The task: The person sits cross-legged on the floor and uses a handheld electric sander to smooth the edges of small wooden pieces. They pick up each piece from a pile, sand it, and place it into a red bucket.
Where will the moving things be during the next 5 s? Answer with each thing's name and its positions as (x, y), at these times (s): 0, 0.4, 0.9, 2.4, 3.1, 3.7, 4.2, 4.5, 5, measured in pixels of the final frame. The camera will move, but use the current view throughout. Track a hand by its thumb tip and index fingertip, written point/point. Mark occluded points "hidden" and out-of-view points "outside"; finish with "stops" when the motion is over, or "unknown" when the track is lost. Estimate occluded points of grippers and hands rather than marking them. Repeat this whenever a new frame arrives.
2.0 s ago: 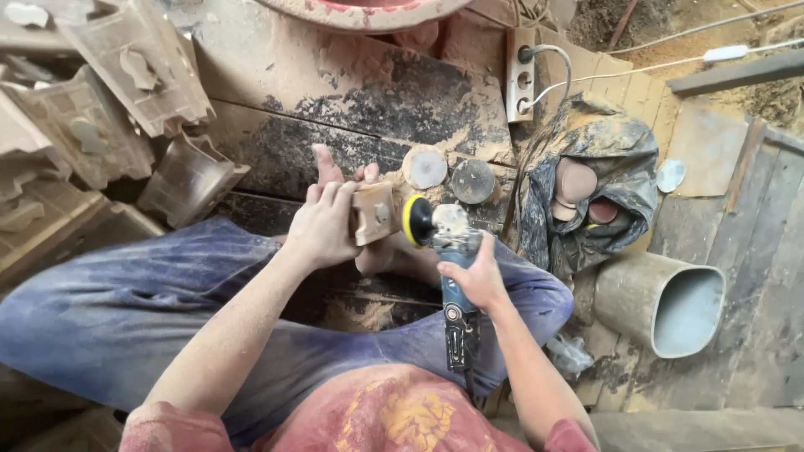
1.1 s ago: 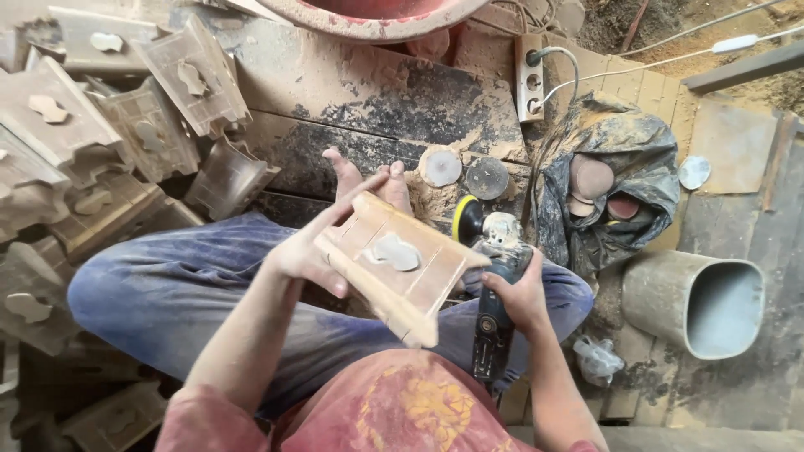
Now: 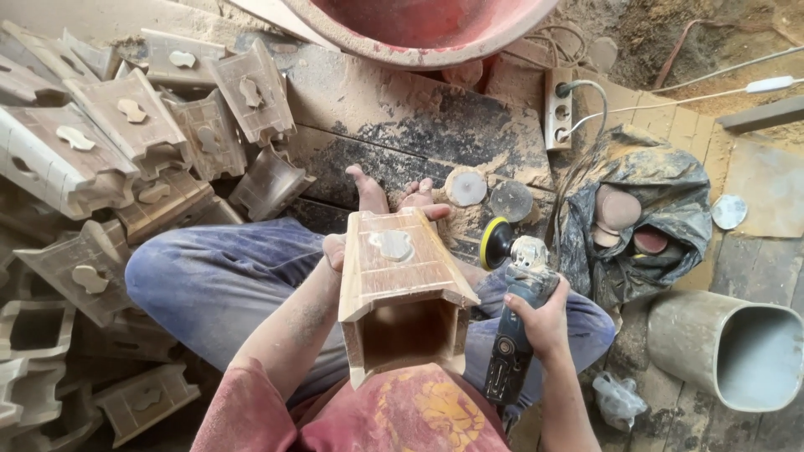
blue electric sander with yellow pad: (523, 301) (524, 302) (528, 299) (454, 273) (453, 269) (445, 268) (446, 269) (458, 266) (457, 263)
hollow carved wooden holder: (402, 289) (398, 34) (456, 28) stops
hollow carved wooden holder: (251, 92) (251, 92) (251, 92) (390, 217) (390, 217) (387, 220) (388, 216) stops
left hand: (367, 202)/(354, 154) (390, 35)/(343, 26) (286, 59)/(259, 4) (396, 254)/(390, 242) (395, 253)/(389, 244) (390, 257)/(384, 246) (396, 257)/(389, 242) stops
right hand: (498, 295)/(544, 276) (512, 297)/(547, 281) (514, 298)/(549, 282) (432, 274)/(467, 235) (433, 275)/(467, 241) (423, 276)/(456, 237) (421, 276)/(456, 237) (438, 268)/(473, 234) (434, 266)/(470, 234)

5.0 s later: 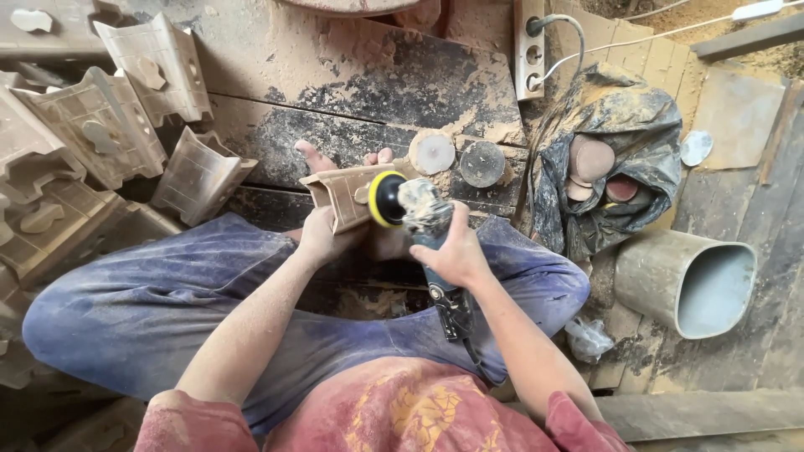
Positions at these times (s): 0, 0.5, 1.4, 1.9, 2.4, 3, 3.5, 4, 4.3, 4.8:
blue electric sander with yellow pad: (435, 244) (484, 253) (488, 264) (490, 266) (490, 262) (484, 265) (491, 272) (484, 268) (465, 259) (424, 248)
hollow carved wooden holder: (357, 195) (337, 199) (385, 262) (391, 282) (380, 218) (360, 179) (364, 171) (384, 190) (369, 184) (363, 189)
left hand: (365, 231)/(359, 218) (352, 240)/(359, 202) (284, 208)/(369, 191) (282, 212)/(373, 168) (372, 153)/(375, 188) (380, 121)/(354, 107) (372, 214)/(377, 148) (367, 231)/(383, 172) (353, 220)/(340, 161) (375, 224)/(336, 169)
right hand: (410, 251)/(445, 208) (465, 251)/(510, 224) (470, 257)/(516, 229) (467, 260)/(513, 232) (471, 255)/(516, 230) (467, 264)/(511, 231) (472, 268)/(515, 239) (465, 263)/(505, 231) (443, 260)/(483, 219) (406, 258)/(439, 209)

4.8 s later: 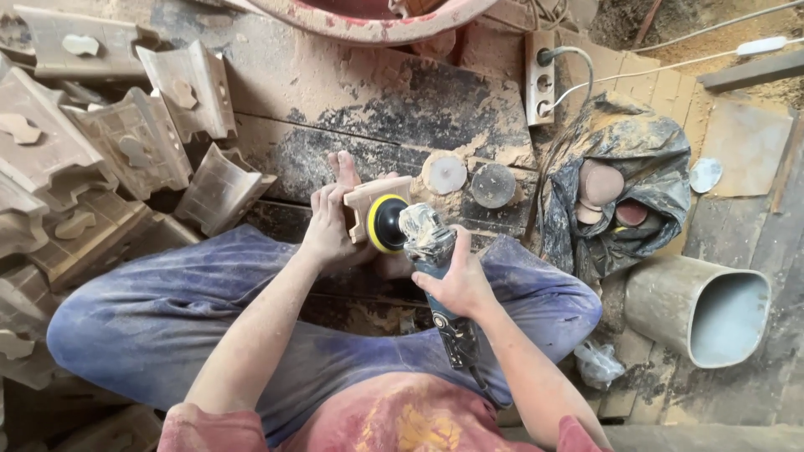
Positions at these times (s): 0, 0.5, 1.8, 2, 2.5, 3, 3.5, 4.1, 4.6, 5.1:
blue electric sander with yellow pad: (436, 267) (454, 265) (442, 269) (468, 266) (488, 276) (491, 275) (491, 282) (495, 285) (487, 283) (456, 264)
hollow carved wooden holder: (378, 208) (379, 211) (378, 208) (383, 204) (374, 204) outside outside stops
hollow carved wooden holder: (222, 191) (222, 191) (222, 191) (222, 191) (222, 191) (222, 191) (237, 192) (378, 172) (393, 196) (372, 207)
left hand: (390, 242)/(354, 188) (372, 245)/(350, 192) (374, 245)/(350, 190) (376, 245)/(359, 179) (368, 229)/(408, 177) outside (245, 198)/(256, 160) (360, 189)/(352, 186) (380, 241)/(375, 229) (384, 233)/(375, 228)
right hand: (418, 276)/(451, 229) (434, 267)/(473, 229) (419, 279)/(456, 234) (448, 265)/(490, 232) (470, 266)/(512, 246) (474, 271)/(509, 247) (477, 276)/(509, 251) (479, 282)/(519, 254) (467, 281)/(510, 246) (433, 270)/(471, 226)

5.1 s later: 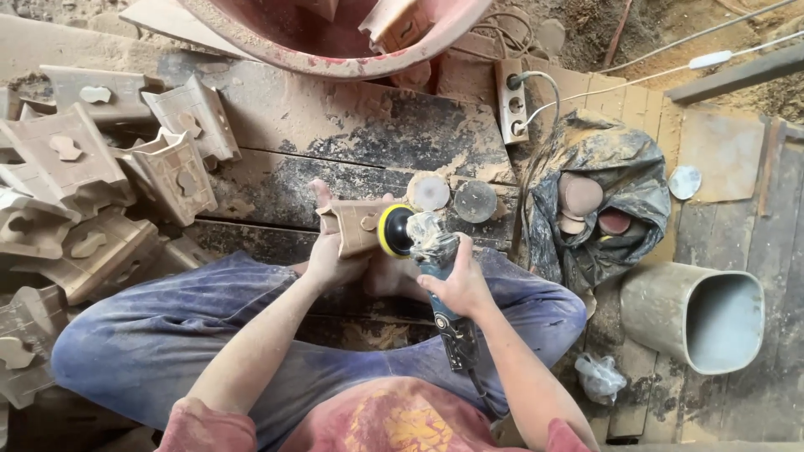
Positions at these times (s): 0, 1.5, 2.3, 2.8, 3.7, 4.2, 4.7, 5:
blue electric sander with yellow pad: (440, 274) (424, 282) (429, 276) (456, 275) (474, 281) (481, 278) stops
hollow carved wooden holder: (362, 226) (363, 230) (363, 228) (362, 215) (362, 237) (397, 279) (386, 213) (309, 11)
left hand: (373, 249)/(364, 245) (365, 254)/(358, 250) (370, 254)/(364, 249) (370, 247)/(358, 240) (372, 274)/(390, 236) (375, 303)/(376, 272) (313, 159)/(355, 178) (348, 25)/(337, 39)
right hand: (417, 280)/(453, 237) (404, 289)/(436, 247) (408, 283)/(441, 242) (436, 272)/(475, 241) (453, 276)/(495, 255) (465, 271)/(504, 252) (460, 274)/(499, 255) (466, 278)/(503, 256)

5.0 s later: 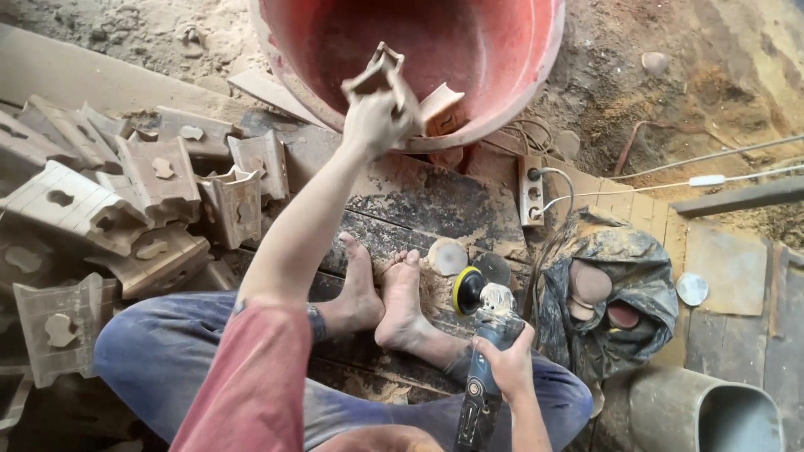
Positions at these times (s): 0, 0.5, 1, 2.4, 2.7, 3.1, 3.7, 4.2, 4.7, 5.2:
blue electric sander with yellow pad: (490, 348) (492, 348) (492, 357) (434, 336) (437, 333) (455, 333) (452, 333) (437, 333) (433, 338) (428, 335)
hollow carved wooden holder: (231, 206) (239, 196) (309, 202) (382, 284) (384, 283) (388, 281) (387, 281) (384, 281) stops
left hand: (409, 110)/(397, 119) (266, 178)/(251, 164) (300, 206)/(298, 188) (386, 313)/(382, 303) (385, 316)/(381, 306) (386, 310)/(381, 302) (388, 304)/(384, 298) stops
right hand: (476, 339)/(513, 324) (478, 339)/(514, 325) (479, 347)/(517, 333) (415, 343)/(449, 304) (418, 340)/(452, 303) (432, 334)/(469, 304) (434, 333)/(470, 304) (414, 342)/(450, 306) (414, 344)/(451, 309) (408, 344)/(444, 306)

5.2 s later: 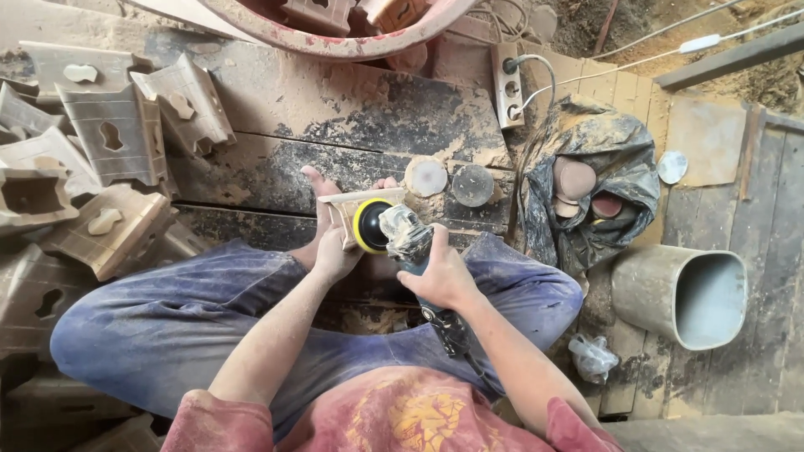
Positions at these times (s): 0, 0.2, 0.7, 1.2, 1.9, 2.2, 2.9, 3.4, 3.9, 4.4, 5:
blue electric sander with yellow pad: (420, 265) (439, 258) (456, 260) (478, 270) (476, 269) (481, 268) (482, 270) (483, 271) (485, 271) (475, 273) (424, 264)
hollow carved wooden holder: (359, 216) (363, 216) (368, 212) (348, 206) (375, 222) (381, 268) (390, 267) (374, 221) (367, 198) (390, 214) (366, 217)
left hand: (371, 237)/(367, 231) (372, 237)/(368, 229) (386, 221)/(376, 203) (363, 244)/(370, 215) (404, 273)/(377, 242) (363, 259)/(379, 235) (300, 213)/(396, 204) (373, 153)/(379, 195) (381, 149)/(366, 126) (371, 259)/(370, 191) (358, 254)/(340, 203)
right hand: (401, 278)/(431, 232) (420, 264)/(453, 226) (436, 256)/(472, 225) (457, 262)/(500, 238) (459, 266)/(500, 241) (460, 263)/(503, 240) (462, 264)/(504, 241) (465, 263)/(506, 241) (466, 270)/(508, 243) (456, 274)/(497, 241) (402, 273)/(434, 228)

